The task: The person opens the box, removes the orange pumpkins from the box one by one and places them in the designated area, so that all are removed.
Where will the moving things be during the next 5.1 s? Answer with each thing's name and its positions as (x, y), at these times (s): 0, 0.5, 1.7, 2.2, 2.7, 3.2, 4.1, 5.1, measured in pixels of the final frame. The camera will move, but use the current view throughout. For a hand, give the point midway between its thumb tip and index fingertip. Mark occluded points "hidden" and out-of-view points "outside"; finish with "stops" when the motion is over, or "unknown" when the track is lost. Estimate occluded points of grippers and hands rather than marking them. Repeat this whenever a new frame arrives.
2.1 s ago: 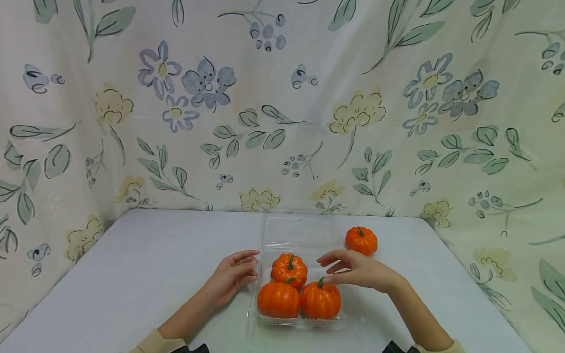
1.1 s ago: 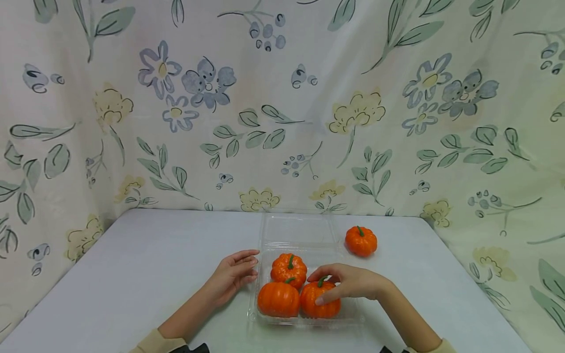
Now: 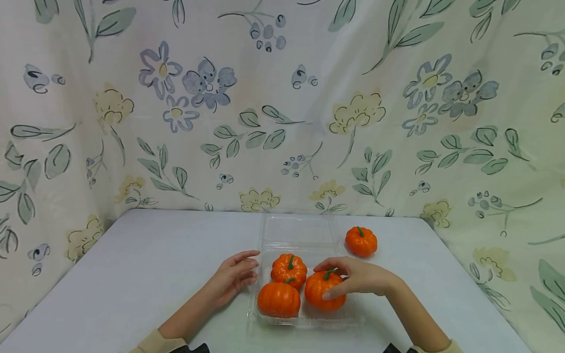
orange toy pumpkin: (326, 290) (330, 283) (344, 266) (350, 261) (357, 256) (367, 252) (382, 244) (395, 240)
right hand: (319, 285) (325, 279) (342, 264) (347, 262) (355, 257) (367, 249) (383, 239) (394, 235)

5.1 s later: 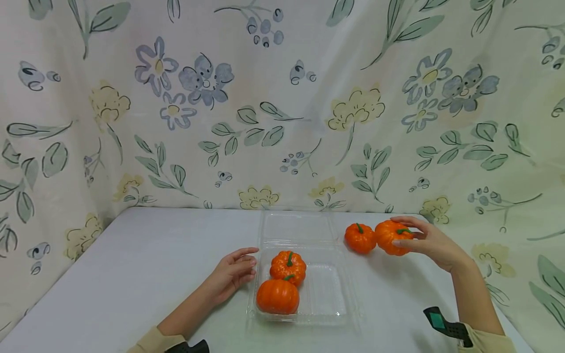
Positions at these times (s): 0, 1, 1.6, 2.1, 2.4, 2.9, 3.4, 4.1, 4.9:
right hand: (393, 232) (401, 232) (402, 235) (402, 237) (402, 237) (403, 237) (404, 237) (408, 233) (398, 219)

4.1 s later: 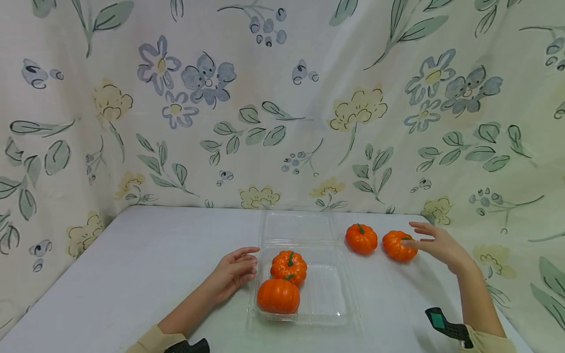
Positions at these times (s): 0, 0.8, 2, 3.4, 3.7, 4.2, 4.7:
right hand: (409, 234) (399, 220) (342, 229) (302, 251) (296, 257) (291, 260) (296, 260)

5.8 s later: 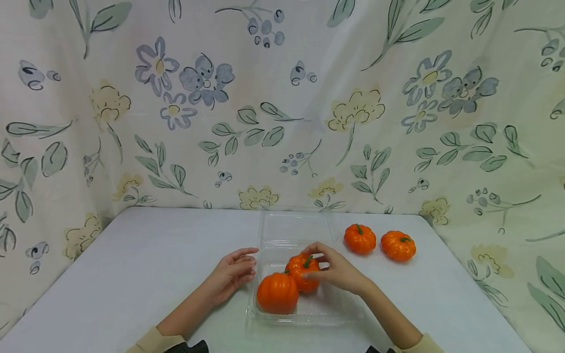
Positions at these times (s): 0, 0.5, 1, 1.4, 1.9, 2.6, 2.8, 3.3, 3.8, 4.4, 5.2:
orange toy pumpkin: (303, 274) (303, 274) (305, 273) (307, 269) (311, 265) (316, 259) (317, 258) (324, 257) (333, 258) (350, 260) (369, 264)
right hand: (301, 266) (302, 270) (304, 269) (307, 265) (311, 261) (317, 255) (317, 254) (323, 252) (333, 253) (353, 256) (372, 259)

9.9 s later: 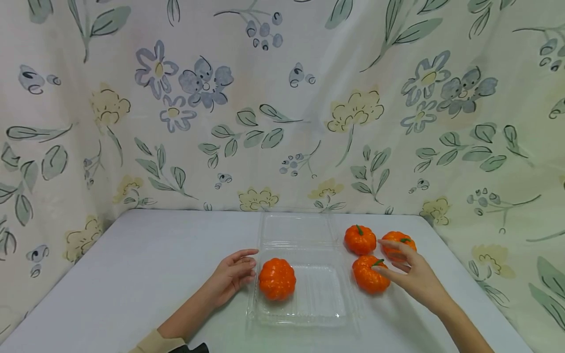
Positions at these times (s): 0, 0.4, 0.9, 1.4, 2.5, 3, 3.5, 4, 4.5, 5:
orange toy pumpkin: (277, 279) (277, 279) (277, 279) (277, 279) (277, 279) (277, 278) (281, 277) (288, 279) (294, 282) (302, 284)
right hand: (377, 257) (364, 258) (336, 253) (307, 257) (267, 275) (267, 277) (272, 275) (279, 278) (286, 281) (297, 286)

